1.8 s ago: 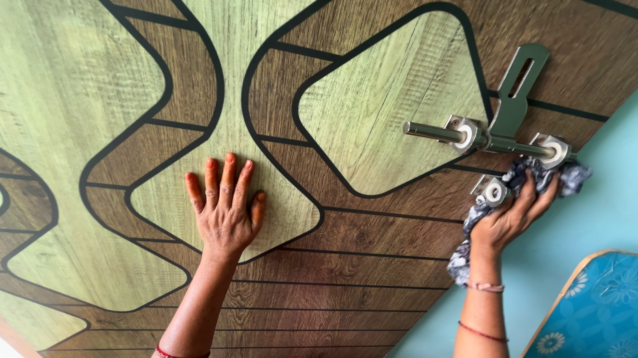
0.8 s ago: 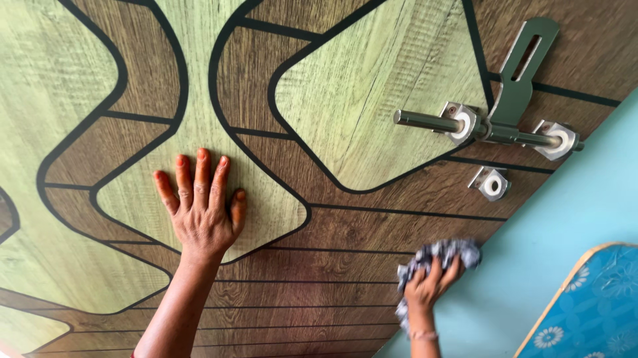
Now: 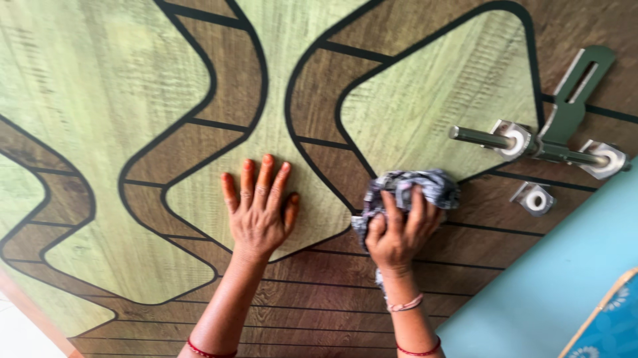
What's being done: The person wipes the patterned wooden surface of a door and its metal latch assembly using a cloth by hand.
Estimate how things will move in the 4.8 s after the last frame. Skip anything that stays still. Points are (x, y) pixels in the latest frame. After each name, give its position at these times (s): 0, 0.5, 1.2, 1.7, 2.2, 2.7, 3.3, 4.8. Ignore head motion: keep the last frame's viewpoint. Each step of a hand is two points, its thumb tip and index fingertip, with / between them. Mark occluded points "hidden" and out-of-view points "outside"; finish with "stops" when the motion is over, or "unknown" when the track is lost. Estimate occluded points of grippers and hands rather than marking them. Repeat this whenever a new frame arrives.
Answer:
grey patterned cloth: (404, 197) (333, 194) (509, 262) (354, 243) (326, 258) (475, 283) (352, 272) (425, 194)
left hand: (293, 192)/(284, 161) (292, 205)/(286, 169) (276, 231)/(269, 206) (273, 241)/(269, 210) (275, 247)/(274, 215) (263, 255)/(256, 235) stops
right hand: (379, 214)/(386, 192) (304, 217)/(301, 198) (503, 263)/(522, 246) (336, 252)/(336, 235) (308, 275)/(309, 258) (463, 285)/(478, 271) (337, 283)/(336, 271) (403, 200)/(412, 179)

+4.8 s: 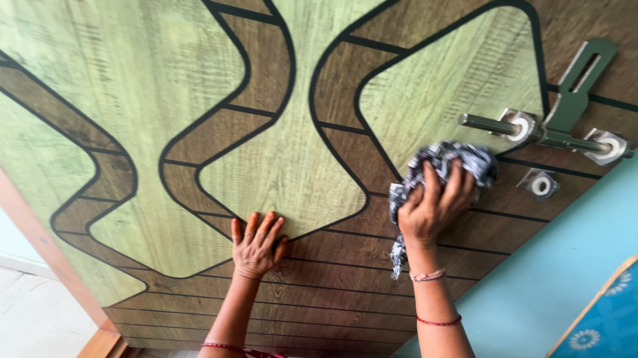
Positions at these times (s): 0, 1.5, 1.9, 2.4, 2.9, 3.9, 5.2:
grey patterned cloth: (444, 177) (419, 97) (447, 152) (505, 174) (498, 231) (441, 279) (413, 250)
metal sliding latch bolt: (556, 139) (558, 134) (579, 139) (572, 139) stops
left hand: (284, 235)/(279, 217) (281, 237)/(278, 218) (280, 238)/(277, 219) (276, 240)/(271, 221) (315, 214)/(313, 192) (349, 170)/(353, 144) (352, 167)/(359, 141)
right hand: (422, 182)/(431, 163) (391, 120)/(390, 90) (426, 181)/(417, 164) (471, 186)/(480, 165) (476, 234)/(487, 221) (428, 281)/(438, 268) (395, 255)/(398, 242)

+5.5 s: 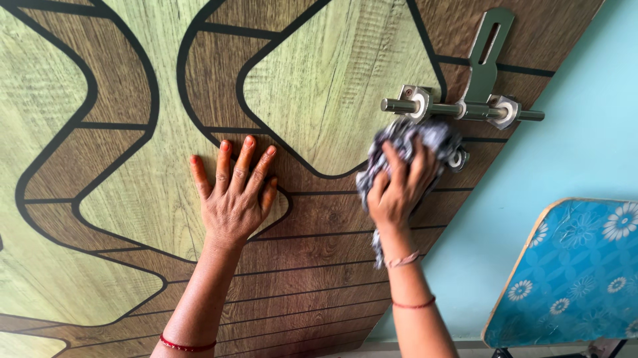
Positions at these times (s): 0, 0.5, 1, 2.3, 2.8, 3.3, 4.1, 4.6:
grey patterned cloth: (409, 157) (339, 230) (323, 172) (285, 158) (255, 140) (274, 207) (210, 122) outside
left hand: (272, 177)/(271, 147) (272, 178)/(270, 148) (276, 183)/(273, 150) (254, 225)/(249, 196) (266, 212)/(258, 187) (288, 214)/(276, 182) (281, 140)/(265, 96) outside
right hand: (387, 166)/(389, 145) (323, 242)/(315, 227) (303, 191)/(295, 180) (268, 188)/(253, 167) (249, 176)/(228, 142) (299, 215)/(290, 194) (348, 136)/(372, 98) (351, 137)/(377, 100)

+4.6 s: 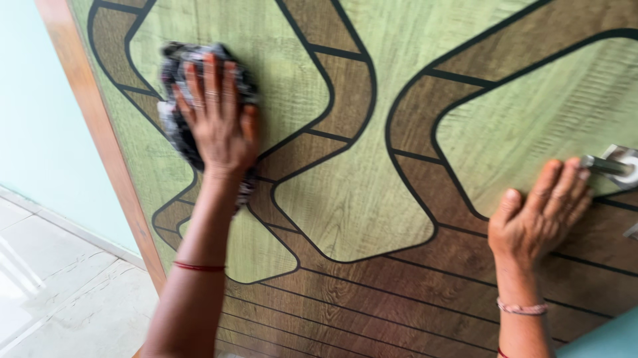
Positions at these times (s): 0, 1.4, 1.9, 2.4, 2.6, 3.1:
grey patterned cloth: (204, 104) (437, 177) (334, 165) (149, 150) (122, 167) (214, 202)
left hand: (249, 101)/(229, 62) (500, 198)/(509, 166) (379, 180)/(386, 153) (181, 148)/(161, 123) (147, 162)/(127, 138) (246, 204)/(231, 182)
right hand: (513, 188)/(556, 158) (516, 191)/(544, 163) (516, 191)/(543, 162) (521, 192)/(552, 164) (517, 194)/(549, 166) (511, 192)/(543, 166)

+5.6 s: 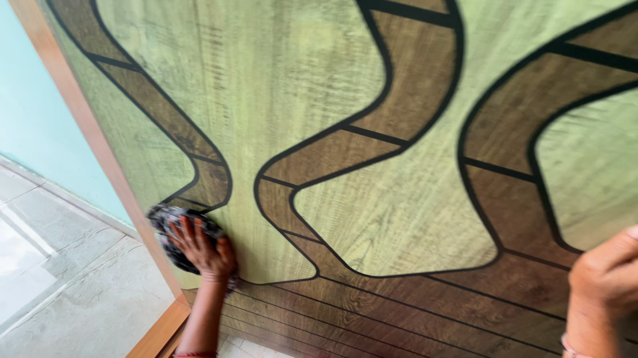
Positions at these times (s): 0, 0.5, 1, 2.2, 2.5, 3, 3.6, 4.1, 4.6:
grey patterned cloth: (187, 237) (349, 269) (499, 297) outside outside outside outside (613, 353) (523, 357)
left hand: (219, 238)/(198, 217) (389, 285)/(396, 270) outside/(539, 311) (609, 342)/(607, 272) (634, 341)/outside (570, 353)/(603, 323) outside outside/(586, 355) outside/(505, 355)
right hand: (631, 232)/(615, 254) (627, 228)/outside outside/(604, 349) outside outside outside outside (606, 357)/(628, 343) (515, 357)/(540, 353)

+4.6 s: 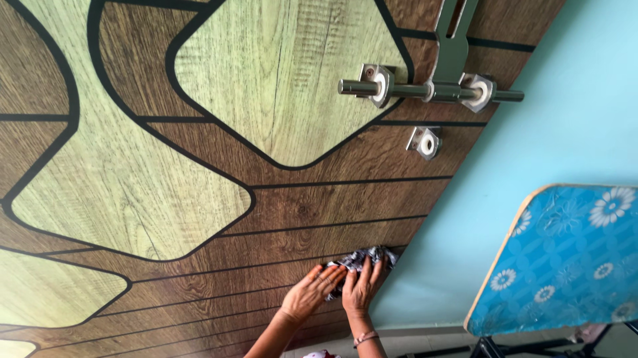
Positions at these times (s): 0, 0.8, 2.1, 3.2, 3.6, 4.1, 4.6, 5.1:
grey patterned cloth: (359, 265) (329, 156) (274, 112) (44, 126) (245, 110) (320, 155) (206, 112) (27, 100)
metal sliding latch bolt: (443, 92) (443, 92) (443, 92) (443, 92) (443, 92) (465, 97) (433, 84) (433, 84)
left hand: (329, 292)/(345, 269) (309, 213)/(289, 169) (275, 189)/(230, 136) (138, 204)/(29, 170) (253, 195)/(198, 139) (298, 224)/(277, 171) (224, 200)/(169, 144) (41, 210)/outside
right hand: (355, 267)/(371, 255) (311, 160)/(313, 130) (242, 115)/(235, 67) outside (207, 115)/(192, 70) (293, 159)/(301, 125) (161, 115)/(145, 68) outside

